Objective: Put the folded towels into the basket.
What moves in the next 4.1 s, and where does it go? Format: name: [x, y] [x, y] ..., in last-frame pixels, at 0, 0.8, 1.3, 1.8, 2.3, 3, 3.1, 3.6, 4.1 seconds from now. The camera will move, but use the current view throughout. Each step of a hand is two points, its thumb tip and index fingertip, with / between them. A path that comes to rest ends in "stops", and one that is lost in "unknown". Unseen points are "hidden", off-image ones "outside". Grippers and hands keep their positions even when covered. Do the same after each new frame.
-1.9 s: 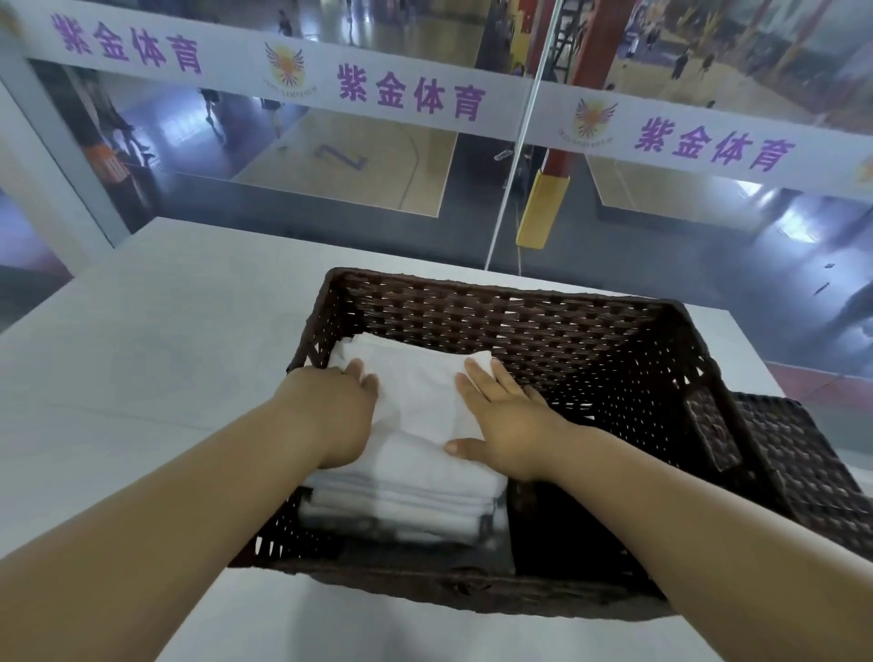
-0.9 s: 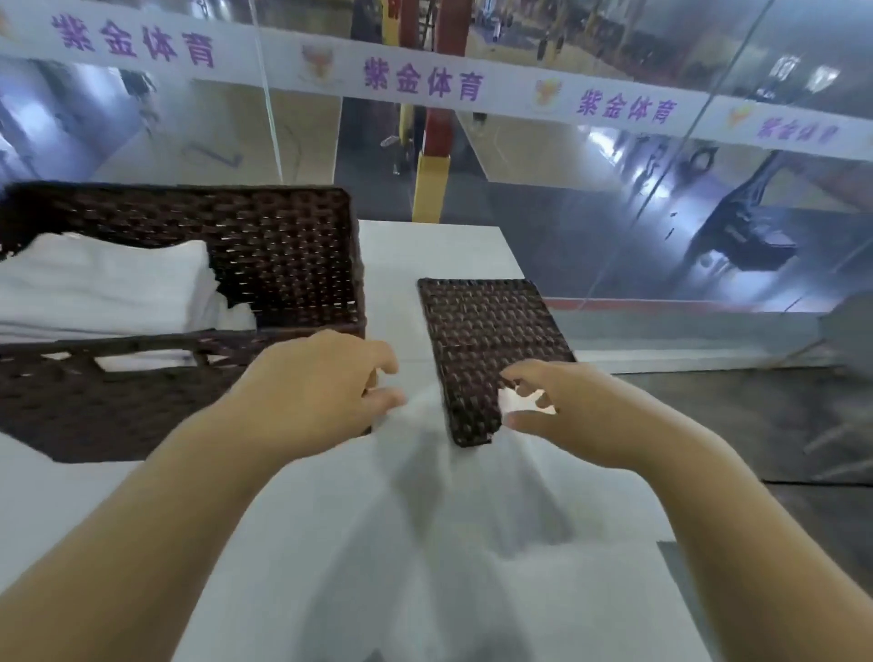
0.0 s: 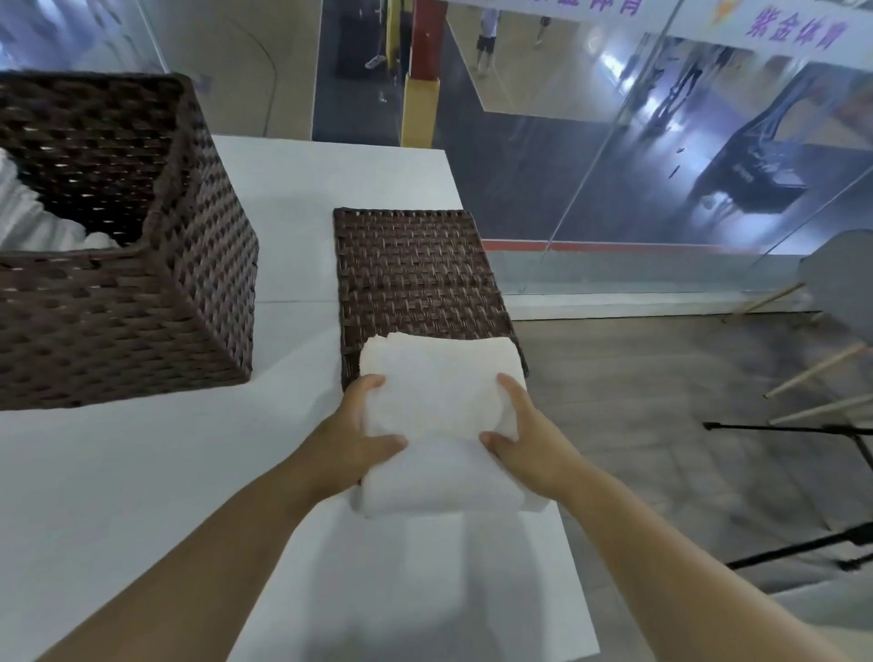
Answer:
stack of folded white towels: [441, 423] [417, 415] [417, 432] [433, 448] [432, 463] outside outside outside [31, 228]
left hand: [406, 435]/[388, 376] [383, 416]/[352, 350] [392, 434]/[341, 389] [403, 429]/[364, 399] [405, 464]/[365, 391] outside outside outside outside
right hand: [483, 431]/[500, 370] [456, 428]/[479, 357] [451, 440]/[502, 376] [461, 436]/[496, 384] [469, 467]/[505, 390] [175, 11]/outside outside outside [124, 185]/[230, 60]

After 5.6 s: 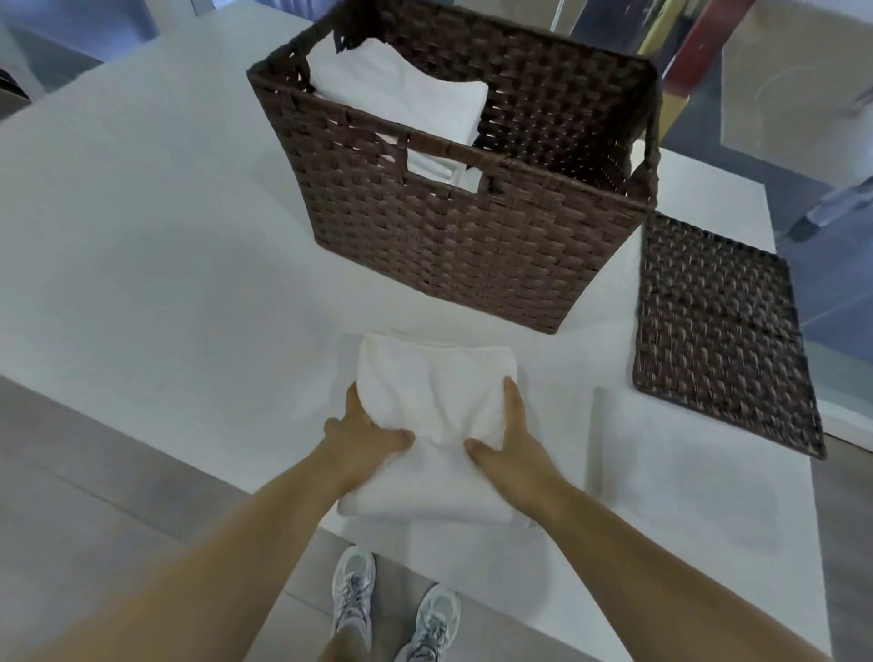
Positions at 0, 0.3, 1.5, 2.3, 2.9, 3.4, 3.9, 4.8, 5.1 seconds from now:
stack of folded white towels: [436, 430] [451, 407] [453, 421] outside outside [547, 89] [532, 132] [511, 184] [538, 180]
left hand: [419, 431]/[364, 379] [437, 414]/[402, 342] [432, 410]/[397, 355] [770, 17]/outside outside [521, 126]/[549, 80] [515, 156]/[534, 111] [478, 142]/[490, 118] [480, 125]/[477, 110]
right hand: [471, 437]/[512, 375] [481, 422]/[526, 363] [478, 438]/[518, 373] [804, 151]/outside [586, 31]/outside [564, 135]/[601, 77] [554, 183]/[579, 130] [544, 239]/[501, 202] [531, 208]/[526, 195]

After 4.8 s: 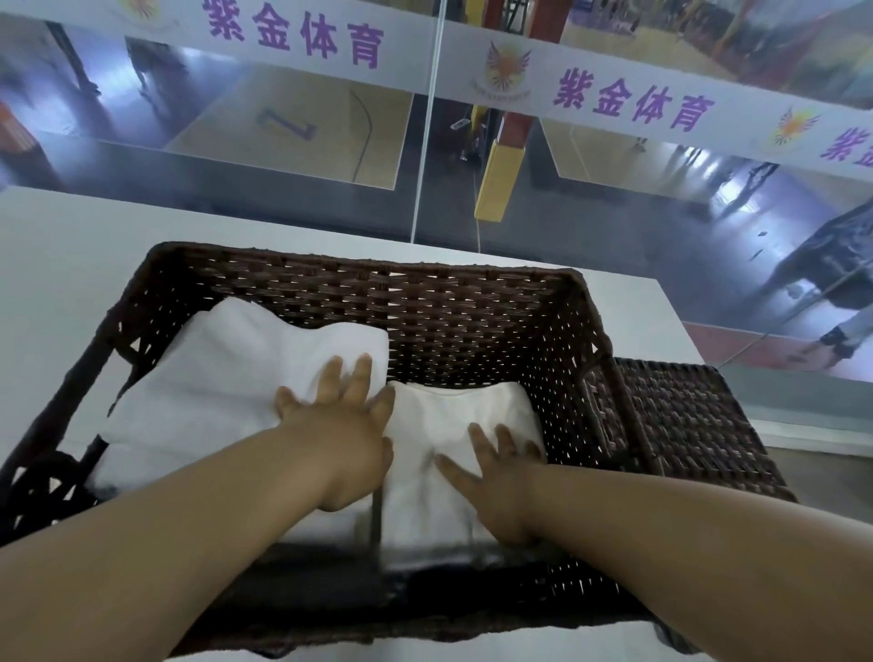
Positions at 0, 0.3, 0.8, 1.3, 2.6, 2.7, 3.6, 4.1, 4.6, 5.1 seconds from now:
stack of folded white towels: [450, 471] [494, 493] stops
small folded white towel: outside outside outside outside outside outside outside [511, 392] [475, 445] [471, 444]
left hand: [390, 430]/[394, 375] [388, 425]/[375, 380] [603, 544]/[568, 485] outside outside outside outside [479, 400]/[442, 309] [329, 505]/[354, 399] [310, 521]/[341, 433]
right hand: [505, 496]/[434, 451] [484, 487]/[466, 446] [739, 588]/[689, 471] outside outside outside outside [558, 405]/[593, 351] [496, 513]/[457, 455] [503, 515]/[445, 460]

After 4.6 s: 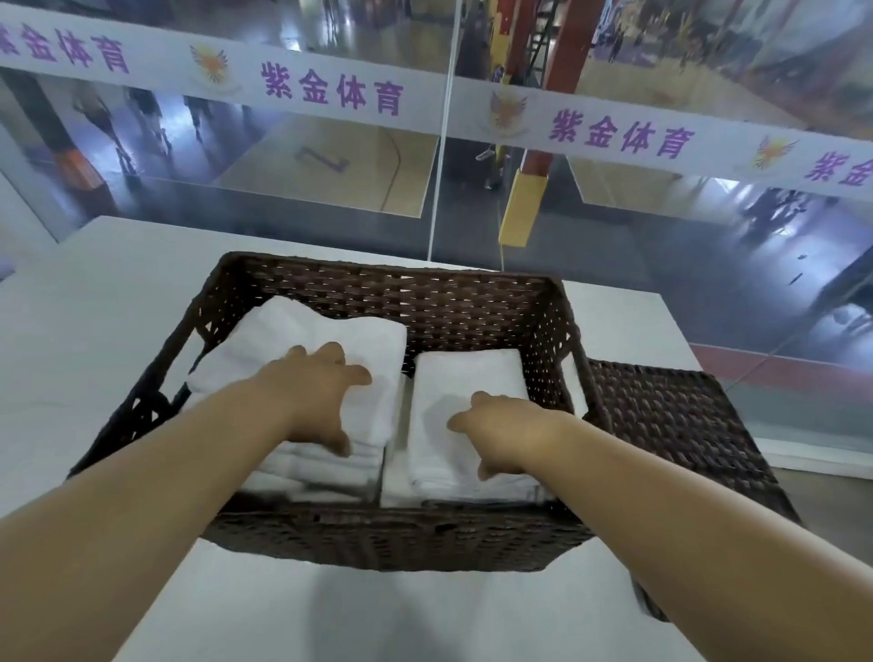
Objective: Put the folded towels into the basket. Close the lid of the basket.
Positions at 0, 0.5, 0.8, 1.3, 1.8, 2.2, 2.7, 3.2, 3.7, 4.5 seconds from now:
brown wicker basket lid: [682, 450] [682, 450] [682, 450] [682, 450] [682, 450] [686, 476] [733, 595] [699, 554] [709, 565] [766, 501]
left hand: [349, 451]/[372, 374] [334, 462]/[360, 400] [346, 428]/[346, 383] [574, 455]/[554, 405] [792, 599]/[757, 559] [697, 641]/[669, 616] outside/[688, 597] outside [666, 629]/[649, 581] [794, 568]/[730, 489]
right hand: [485, 469]/[456, 425] [493, 474]/[446, 431] [477, 462]/[459, 416] [695, 493]/[669, 406] [846, 654]/[816, 588] [738, 637]/[717, 578] outside outside/[867, 659] outside outside

